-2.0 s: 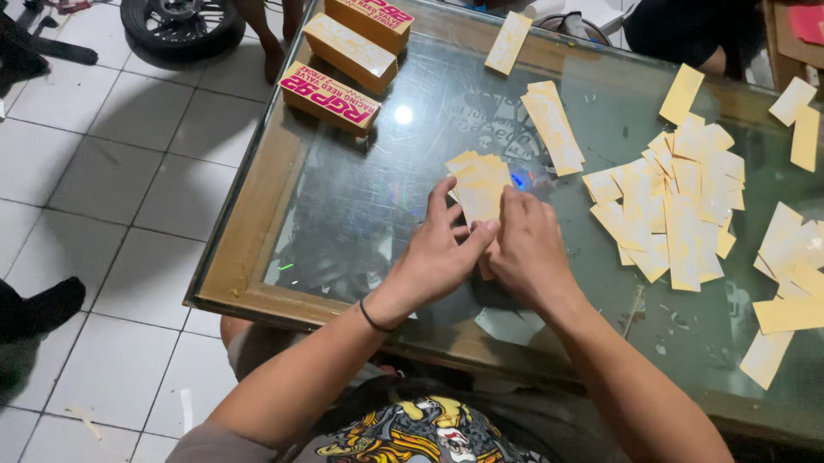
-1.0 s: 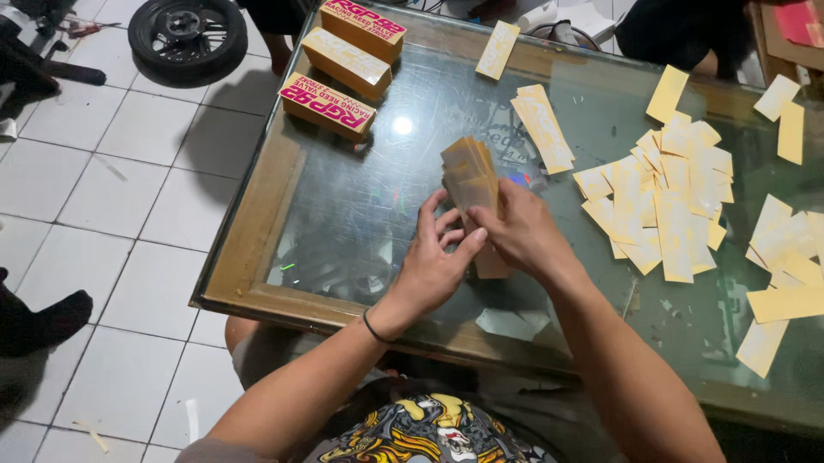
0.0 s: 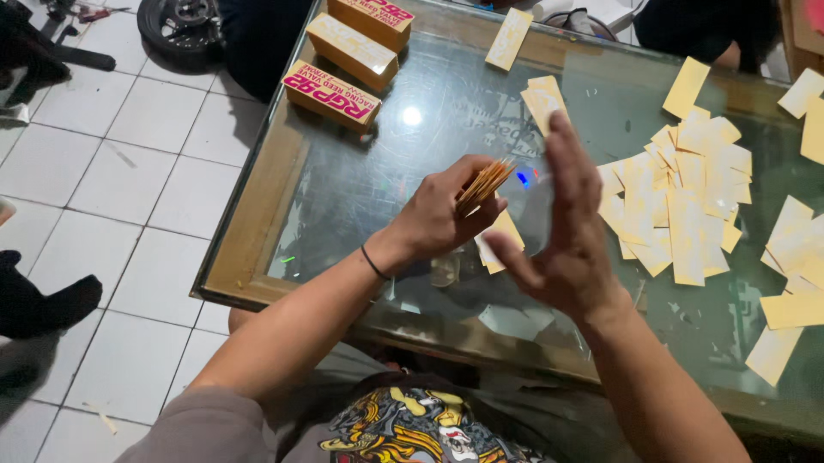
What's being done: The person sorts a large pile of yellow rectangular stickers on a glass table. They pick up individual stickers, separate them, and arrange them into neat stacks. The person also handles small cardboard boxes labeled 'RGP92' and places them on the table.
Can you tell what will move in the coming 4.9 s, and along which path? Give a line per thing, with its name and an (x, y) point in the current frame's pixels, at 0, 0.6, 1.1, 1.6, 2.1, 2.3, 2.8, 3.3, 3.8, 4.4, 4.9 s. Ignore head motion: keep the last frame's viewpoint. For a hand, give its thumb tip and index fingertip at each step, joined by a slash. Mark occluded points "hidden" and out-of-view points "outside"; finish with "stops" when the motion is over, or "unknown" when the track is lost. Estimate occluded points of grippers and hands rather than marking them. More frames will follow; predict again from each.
thick stack of yellow stickers: (480, 190) (408, 155) (404, 156) (406, 159) (422, 168) (419, 162) (462, 189) (428, 172) (482, 187) (496, 182) (490, 188)
small bunch of yellow stickers: (498, 237) (476, 210) (436, 295) (457, 310) hidden hidden hidden hidden hidden hidden hidden
left hand: (501, 201)/(500, 174) (444, 149)/(428, 147) (434, 141)/(427, 146) (435, 141)/(431, 148) (453, 155)/(451, 153) (450, 152)/(444, 137) (488, 201)/(477, 182) (441, 138)/(461, 167) (478, 208)/(476, 152) (471, 192)/(477, 167) (469, 196)/(476, 171)
right hand: (485, 229)/(553, 143) (469, 239)/(505, 189) (438, 361)/(446, 294) (493, 318)/(469, 301) (443, 188)/(433, 154) (447, 219)/(447, 173) (463, 246)/(476, 169) (450, 214)/(453, 177) (508, 195)/(501, 182) (458, 247)/(478, 173) (477, 237)/(498, 166)

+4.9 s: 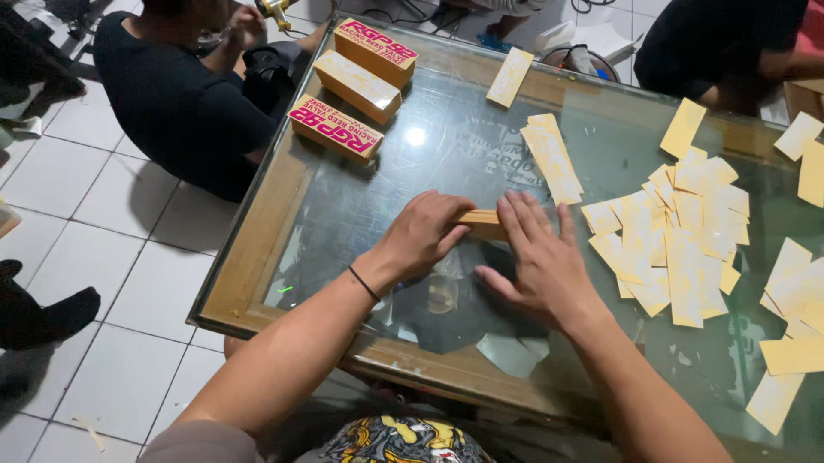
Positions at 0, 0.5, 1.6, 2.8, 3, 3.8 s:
thick stack of yellow stickers: (489, 223) (484, 202) (471, 216) (484, 212) (472, 229) (440, 255)
left hand: (469, 230)/(476, 206) (501, 227)/(475, 180) (495, 235)/(488, 193) (474, 195)/(450, 179) (476, 204)/(460, 208) (440, 285)/(431, 254)
right hand: (475, 271)/(498, 202) (487, 224)/(492, 204) (455, 283)/(481, 191) (505, 225)/(504, 209) (485, 239)/(480, 223) (454, 261)/(451, 255)

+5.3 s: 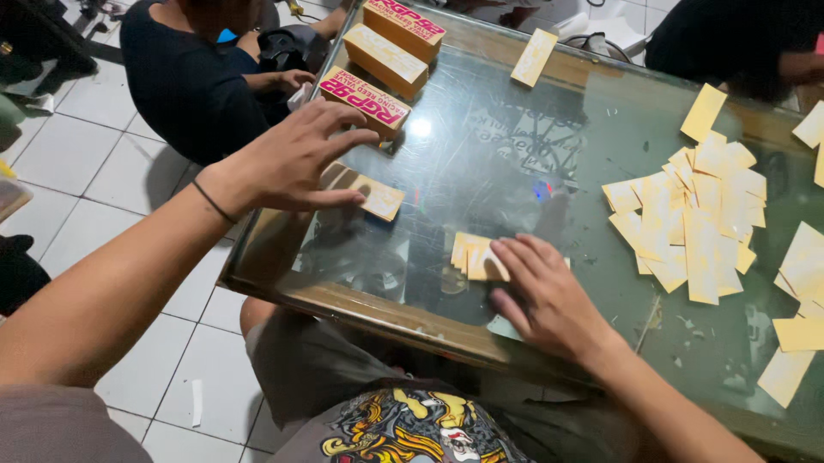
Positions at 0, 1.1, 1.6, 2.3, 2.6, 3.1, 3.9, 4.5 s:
thin stack of yellow stickers: (500, 260) (539, 183) (520, 221) (512, 220) (546, 212) (564, 201) (551, 213) (544, 173)
left hand: (363, 199)/(377, 138) (568, 208)/(547, 188) (547, 202)/(541, 218) (528, 198)/(543, 221) (557, 194)/(565, 224) (544, 213)/(548, 198) (552, 220)/(555, 223) (539, 190)/(545, 193)
right hand: (493, 293)/(492, 244) (538, 216)/(574, 164) (487, 281)/(548, 161) (591, 208)/(603, 178) (578, 185)/(567, 186) (589, 203)/(587, 203) (502, 267)/(554, 162) (547, 210)/(588, 163)

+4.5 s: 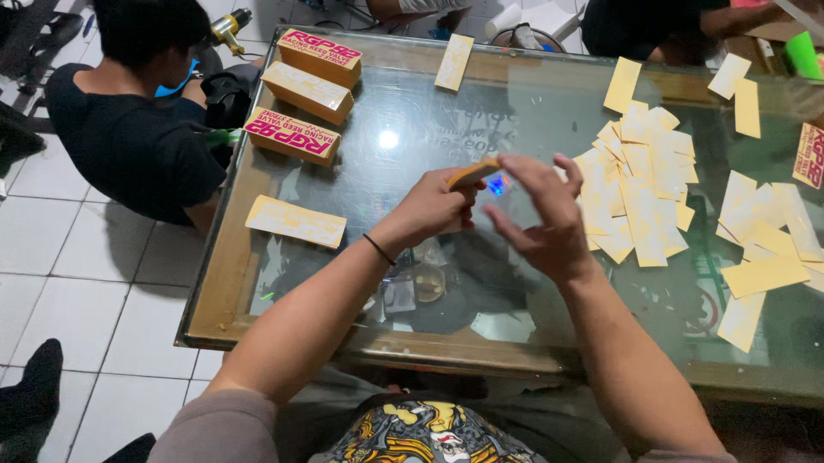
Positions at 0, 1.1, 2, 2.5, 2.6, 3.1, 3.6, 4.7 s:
thin stack of yellow stickers: (471, 177) (448, 160) (469, 184) (451, 160) (458, 163) (447, 159) (468, 182) (464, 192)
yellow sticker: hidden hidden (506, 177) (485, 215) (486, 216) hidden hidden hidden
left hand: (473, 193)/(481, 194) (462, 169)/(463, 168) (475, 197)/(473, 198) (463, 166)/(459, 172) (471, 172)/(466, 178) (456, 166)/(460, 164) (482, 193)/(479, 197) (475, 191)/(471, 195)
right hand: (480, 213)/(502, 163) (511, 178)/(518, 206) (498, 184)/(503, 206) (481, 213)/(516, 233) (489, 193)/(508, 214) (495, 196)/(512, 220) (483, 192)/(498, 206) (483, 191)/(493, 196)

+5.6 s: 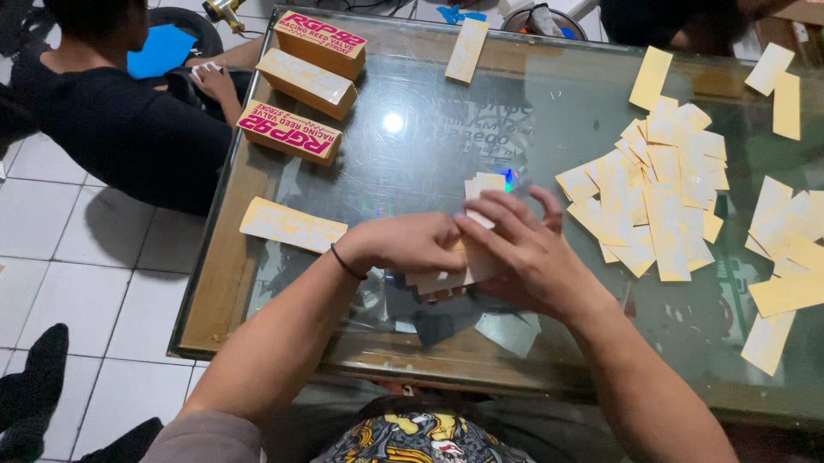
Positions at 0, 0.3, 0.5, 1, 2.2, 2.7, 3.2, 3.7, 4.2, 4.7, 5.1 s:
thin stack of yellow stickers: (457, 260) (490, 205) (494, 195) (483, 190) (490, 202) (464, 165) (473, 174) stops
yellow sticker: hidden hidden hidden hidden (501, 199) (502, 206) (491, 234) hidden hidden hidden hidden
left hand: (471, 259)/(441, 265) (474, 188)/(470, 196) (508, 206)/(515, 208) (492, 195)/(491, 208) (493, 209)/(490, 218) (480, 174)/(483, 178) (482, 186)/(479, 186) (478, 176)/(477, 181) (480, 176)/(475, 183) (480, 180)/(488, 181) (482, 181)/(476, 182)
right hand: (479, 283)/(457, 220) (483, 237)/(505, 196) (485, 224)/(505, 196) (497, 213)/(510, 204) (504, 208)/(513, 228) (499, 206)/(516, 224) (519, 190)/(525, 213) (529, 185)/(535, 214) (502, 200)/(518, 220) (535, 187)/(538, 216) (504, 203)/(524, 221)

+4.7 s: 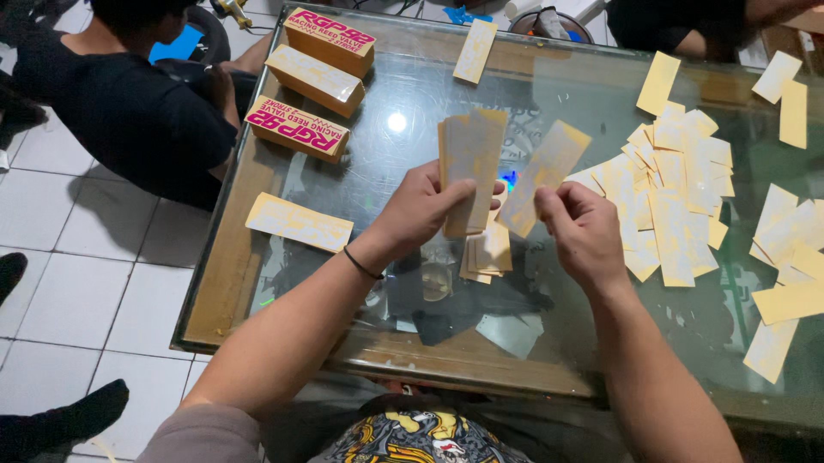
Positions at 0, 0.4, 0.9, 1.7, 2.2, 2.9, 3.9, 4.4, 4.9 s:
thin stack of yellow stickers: (470, 171) (475, 170) (472, 178) (475, 191) (471, 175) (469, 179) (470, 177) (482, 200) (471, 181)
yellow sticker: hidden hidden hidden (545, 179) (500, 226) hidden hidden hidden hidden
yellow sticker: hidden hidden hidden hidden hidden hidden hidden (514, 196) (505, 234)
left hand: (484, 182)/(492, 183) (486, 183)/(480, 184) (485, 187)/(493, 186) (483, 203)/(493, 198) (481, 182)/(479, 183) (480, 192)/(490, 184) (480, 184)/(484, 183) (499, 208)/(491, 208) (481, 183)/(480, 181)
right hand: (539, 190)/(542, 219) (508, 205)/(528, 223) (532, 193)/(540, 221) (546, 184)/(543, 210) (502, 225)/(523, 248) (522, 201)/(527, 218) (513, 209)/(519, 224) (505, 213)/(512, 218) (502, 223)/(523, 246)

